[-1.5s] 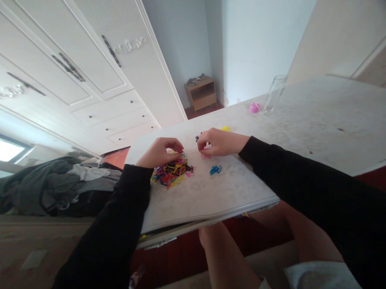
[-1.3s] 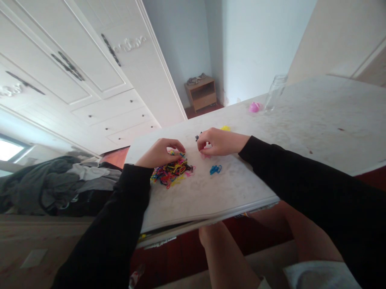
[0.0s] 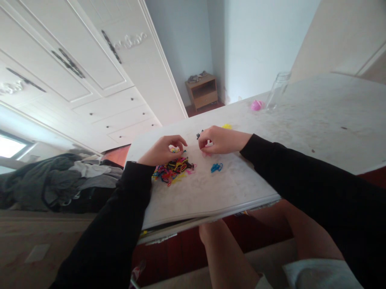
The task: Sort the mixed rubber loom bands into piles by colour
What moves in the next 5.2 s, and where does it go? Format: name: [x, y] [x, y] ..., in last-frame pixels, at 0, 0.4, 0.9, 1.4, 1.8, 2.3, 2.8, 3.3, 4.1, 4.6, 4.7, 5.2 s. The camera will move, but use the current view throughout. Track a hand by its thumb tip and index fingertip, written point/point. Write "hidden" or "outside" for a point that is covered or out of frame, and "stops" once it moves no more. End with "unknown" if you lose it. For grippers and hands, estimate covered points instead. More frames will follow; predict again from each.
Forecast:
black loom band: [185, 151] [187, 151] [188, 152] [190, 150] [190, 148] [191, 148] [199, 128] hidden hidden hidden hidden hidden
yellow loom band: hidden hidden hidden [188, 150] [188, 149] [189, 150] [188, 145] [189, 145] [196, 142] [227, 121] hidden hidden
grey loom band: hidden hidden hidden hidden hidden hidden hidden hidden [193, 149] [192, 149] [193, 150] [206, 159]
left hand: [181, 152]/[186, 149] [187, 153]/[185, 149] [189, 152]/[185, 149] [188, 151]/[185, 147] [188, 151]/[185, 147] [189, 150]/[184, 147] [187, 146]/[183, 145] [189, 148]/[185, 145] [193, 150]/[188, 147] [193, 151]/[189, 148] [193, 151]/[189, 148] [204, 159]/[203, 159]
right hand: [205, 149]/[204, 154] [201, 149]/[200, 152] [198, 158]/[188, 156] [197, 147]/[195, 150] [196, 151]/[193, 153] [196, 152]/[192, 154] [206, 134]/[202, 132] [200, 139]/[196, 138] [201, 140]/[202, 143] [230, 122]/[230, 123] [230, 123]/[230, 122] [226, 120]/[225, 122]

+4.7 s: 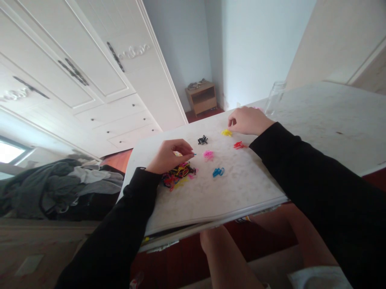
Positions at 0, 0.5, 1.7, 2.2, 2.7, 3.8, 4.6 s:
grey loom band: [195, 155] [208, 164] hidden hidden hidden hidden hidden
left hand: [196, 156]/[191, 153] [206, 164]/[205, 163] [185, 165]/[186, 165] [183, 166]/[185, 166] [179, 161]/[180, 163] [177, 160]/[180, 162] [179, 162]/[179, 162]
right hand: [230, 128]/[230, 128] [226, 126]/[225, 127] [222, 130]/[221, 132] [219, 133]/[219, 135] [210, 134]/[210, 134] [210, 137]/[203, 129] [210, 141]/[203, 135]

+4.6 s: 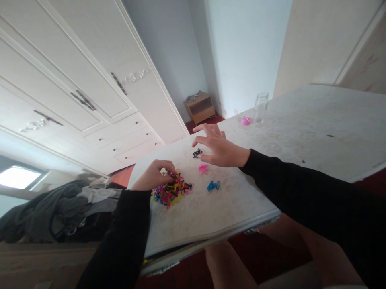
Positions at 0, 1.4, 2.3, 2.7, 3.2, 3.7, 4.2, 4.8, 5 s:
black loom band: hidden hidden hidden [185, 171] [185, 164] [188, 163] [195, 157] hidden hidden
left hand: [175, 178]/[175, 178] [175, 172]/[179, 174] [176, 166]/[175, 168] [183, 171]/[185, 170] [184, 164]/[183, 161] [189, 165]/[185, 163] [187, 161]/[183, 160] [188, 163]/[187, 159] [189, 164]/[188, 160]
right hand: [201, 156]/[194, 150] [200, 160]/[195, 158] [199, 162]/[196, 159] [199, 161]/[196, 160] [198, 161]/[197, 161] [194, 170]/[187, 169] [200, 157]/[197, 159] [201, 158]/[197, 157] [194, 162]/[190, 162]

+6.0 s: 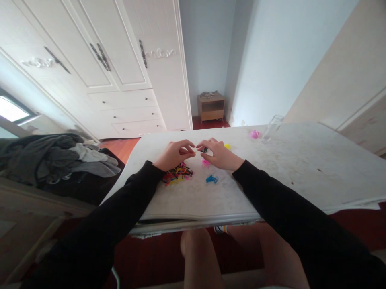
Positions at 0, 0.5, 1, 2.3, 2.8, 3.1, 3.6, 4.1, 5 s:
left hand: [196, 156]/[194, 150] [198, 156]/[193, 150] [200, 158]/[200, 161] [172, 146]/[170, 147] [171, 145]/[171, 146] [175, 142]/[174, 141] [166, 150]/[166, 149] [153, 173]/[157, 165] [157, 169]/[157, 167]
right hand: [202, 154]/[196, 151] [202, 155]/[196, 158] [223, 137]/[220, 141] [223, 140]/[223, 143] [221, 142]/[221, 146] [234, 143]/[234, 147] [257, 144]/[251, 147] unknown

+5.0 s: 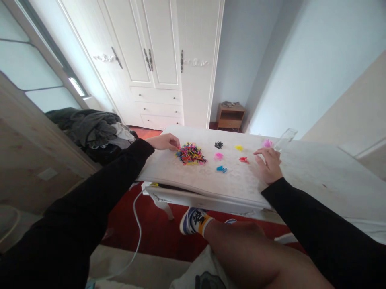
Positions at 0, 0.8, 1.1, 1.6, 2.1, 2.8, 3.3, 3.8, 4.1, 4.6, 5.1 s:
red loom band: hidden [221, 141] [224, 140] [224, 142] [220, 140] [223, 143] [228, 142] [245, 142] [245, 147] [245, 156] hidden
pink loom band: hidden [220, 142] [223, 142] [223, 143] [219, 141] [222, 144] [222, 147] [221, 153] [220, 153] hidden hidden
left hand: [178, 151]/[178, 150] [223, 143]/[218, 141] [228, 143]/[223, 142] [227, 146]/[222, 144] [222, 143]/[217, 141] [225, 147]/[220, 145] [225, 149]/[220, 147] [223, 153]/[220, 152] [222, 152]/[219, 152] [222, 152]/[219, 152] [214, 146]/[211, 146]
right hand: [256, 156]/[254, 156] [244, 144]/[242, 144] [229, 136]/[227, 137] [226, 142]/[225, 143] [222, 152]/[220, 152] [223, 145]/[221, 145] [231, 142]/[232, 144] [247, 141]/[248, 143] [245, 145]/[247, 147] [246, 154]/[248, 156] [244, 154]/[245, 156]

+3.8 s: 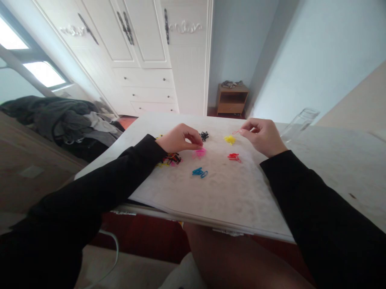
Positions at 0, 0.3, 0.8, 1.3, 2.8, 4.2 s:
red loom band: [237, 132] [236, 140] [237, 153] hidden hidden hidden
left hand: [204, 150]/[201, 148] [203, 149]/[201, 148] [203, 148]/[200, 148] [193, 140]/[190, 141] [175, 153]/[175, 154] [179, 148]/[180, 147]
right hand: [239, 131]/[241, 135] [237, 138]/[240, 140] [238, 150]/[241, 153] [235, 150]/[237, 152] [230, 147]/[236, 150] [230, 147]/[234, 151]

